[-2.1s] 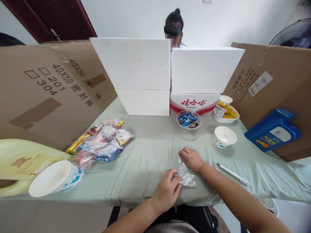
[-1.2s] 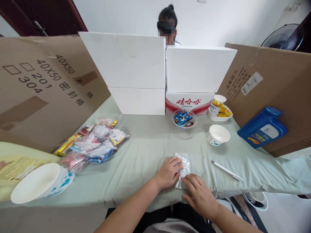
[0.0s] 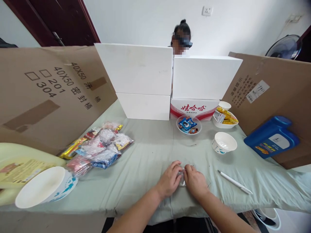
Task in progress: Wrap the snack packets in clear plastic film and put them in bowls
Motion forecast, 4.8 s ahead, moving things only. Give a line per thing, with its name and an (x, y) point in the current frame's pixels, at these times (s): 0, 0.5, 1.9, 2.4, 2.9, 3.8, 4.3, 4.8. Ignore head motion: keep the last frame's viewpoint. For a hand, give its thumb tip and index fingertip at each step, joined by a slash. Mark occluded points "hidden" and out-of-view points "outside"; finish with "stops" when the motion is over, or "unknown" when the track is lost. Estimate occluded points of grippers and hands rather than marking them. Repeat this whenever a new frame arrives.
clear plastic film: (123, 140) (123, 140) (123, 140) (123, 140) (126, 140) (177, 163) stops
yellow and brown snack packets: (122, 143) (122, 143) (122, 143) (122, 143) (126, 143) (177, 167) stops
white pen-shaped cutter: (235, 183) (235, 183) (235, 183) (235, 183) (235, 183) (213, 168) (203, 165) (228, 177)
left hand: (179, 177)/(184, 172) (178, 177)/(184, 171) (172, 178)/(177, 172) (176, 181)/(178, 172) (126, 144)/(128, 138) (170, 173)/(174, 168) (172, 173)/(171, 160) (172, 171)/(177, 168)
right hand: (185, 170)/(185, 172) (186, 183)/(181, 175) (215, 144)/(217, 143) unknown

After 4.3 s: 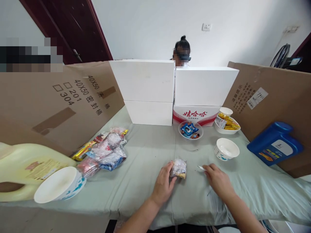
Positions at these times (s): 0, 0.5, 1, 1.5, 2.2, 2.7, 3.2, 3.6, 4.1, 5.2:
clear plastic film: (179, 167) (178, 168) (185, 170) (178, 169) (177, 170) (180, 179) (185, 188) (187, 182) (182, 181) (174, 176)
yellow and brown snack packets: (179, 171) (179, 171) (178, 172) (178, 172) (175, 175) (181, 178) (185, 186) (193, 130) hidden (188, 136)
white pen-shaped cutter: (204, 170) (227, 181) stops
left hand: (173, 177)/(173, 164) (174, 175)/(178, 172) (162, 175)/(162, 173) (169, 173)/(168, 158) (164, 162)/(167, 159) (180, 191)/(178, 168) (177, 196)/(179, 174) (178, 199)/(179, 180) (179, 198)/(179, 181) (165, 169)/(167, 158)
right hand: (206, 172)/(202, 169) (182, 174)/(181, 161) (209, 175)/(208, 171) (187, 170)/(186, 162) (183, 179)/(179, 169) (195, 194)/(200, 194) (187, 192)/(182, 180) (193, 135)/(192, 126) unknown

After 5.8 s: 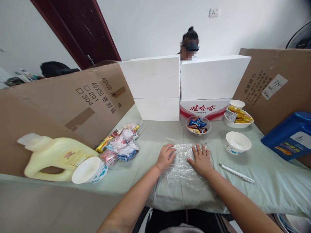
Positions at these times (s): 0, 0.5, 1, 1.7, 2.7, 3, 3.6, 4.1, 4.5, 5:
clear plastic film: (185, 166) (188, 166) (187, 167) (184, 165) (186, 164) (177, 165) (187, 168) (187, 162) (187, 162) (188, 158)
left hand: (176, 155)/(177, 152) (169, 177)/(172, 179) (168, 157)/(170, 158) (164, 154)/(166, 155) (186, 168)/(185, 153) (162, 162)/(161, 152) (161, 174)/(165, 175) (166, 154)/(167, 153) (167, 152)/(165, 151) (186, 168)/(184, 155)
right hand: (189, 159)/(193, 147) (211, 186)/(207, 187) (207, 162)/(204, 162) (203, 156)/(203, 158) (189, 166)/(190, 153) (188, 166)/(191, 153) (212, 187)/(207, 183) (208, 161)/(209, 163) (208, 161)/(210, 159) (189, 167)/(191, 153)

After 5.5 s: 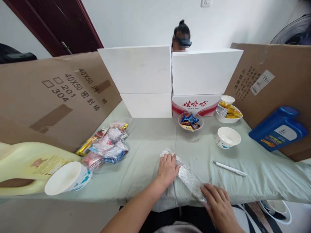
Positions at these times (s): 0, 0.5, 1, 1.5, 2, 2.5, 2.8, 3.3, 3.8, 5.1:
clear plastic film: (187, 175) (186, 174) (183, 165) (182, 164) (184, 167) (186, 173) (184, 163) (182, 163) (178, 164) hidden
left hand: (179, 164)/(177, 156) (184, 180)/(189, 177) (183, 179)/(187, 174) (182, 176)/(184, 174) (179, 159)/(181, 159) (184, 168)/(186, 169) (181, 166)/(186, 153) (179, 161)/(181, 161) (173, 159)/(177, 156) (171, 153)/(173, 153)
right hand: (206, 201)/(200, 188) (200, 189)/(196, 192) (184, 155)/(182, 153) (187, 155)/(184, 151) (190, 194)/(182, 181) (190, 190)/(185, 189) (188, 168)/(185, 168) (184, 157)/(184, 159) (180, 166)/(179, 154) (220, 131)/(223, 128)

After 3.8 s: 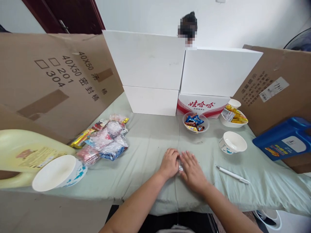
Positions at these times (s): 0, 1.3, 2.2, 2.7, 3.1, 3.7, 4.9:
clear plastic film: (114, 147) (114, 147) (122, 148) (191, 173) (192, 172) (199, 174) (196, 167)
blue snack packets: (114, 151) (114, 151) (124, 152) (192, 176) (193, 175) (196, 175) (189, 167)
white pen-shaped cutter: (233, 175) (233, 175) (227, 172) (210, 174) (230, 181) (238, 187) (238, 187)
left hand: (176, 160)/(180, 157) (174, 154)/(176, 154) (126, 160)/(126, 148) (187, 185)/(187, 168) (186, 182)/(183, 164) (190, 176)/(189, 159) (167, 172)/(165, 173)
right hand: (183, 168)/(182, 156) (226, 136)/(229, 132) (230, 178)/(228, 171) (214, 180)/(209, 172) (233, 186)/(228, 182) (207, 177)/(205, 174) (206, 191)/(203, 189)

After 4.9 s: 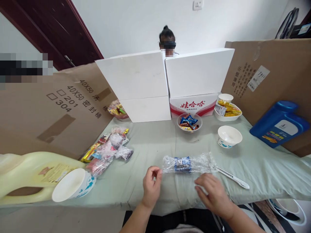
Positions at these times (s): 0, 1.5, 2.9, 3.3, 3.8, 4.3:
clear plastic film: (190, 164) (187, 175) (185, 174) (184, 177) (184, 168) (184, 168)
blue snack packets: (183, 164) (185, 160) (192, 121) stops
left hand: (163, 172)/(162, 173) (176, 179)/(175, 161) (163, 197)/(168, 178) (158, 195)/(162, 199) (161, 164)/(161, 156) (163, 158)/(163, 153)
right hand: (199, 185)/(196, 183) (189, 166)/(181, 156) (193, 181)/(190, 164) (213, 206)/(201, 200) (207, 168)/(207, 160) (208, 167)/(206, 160)

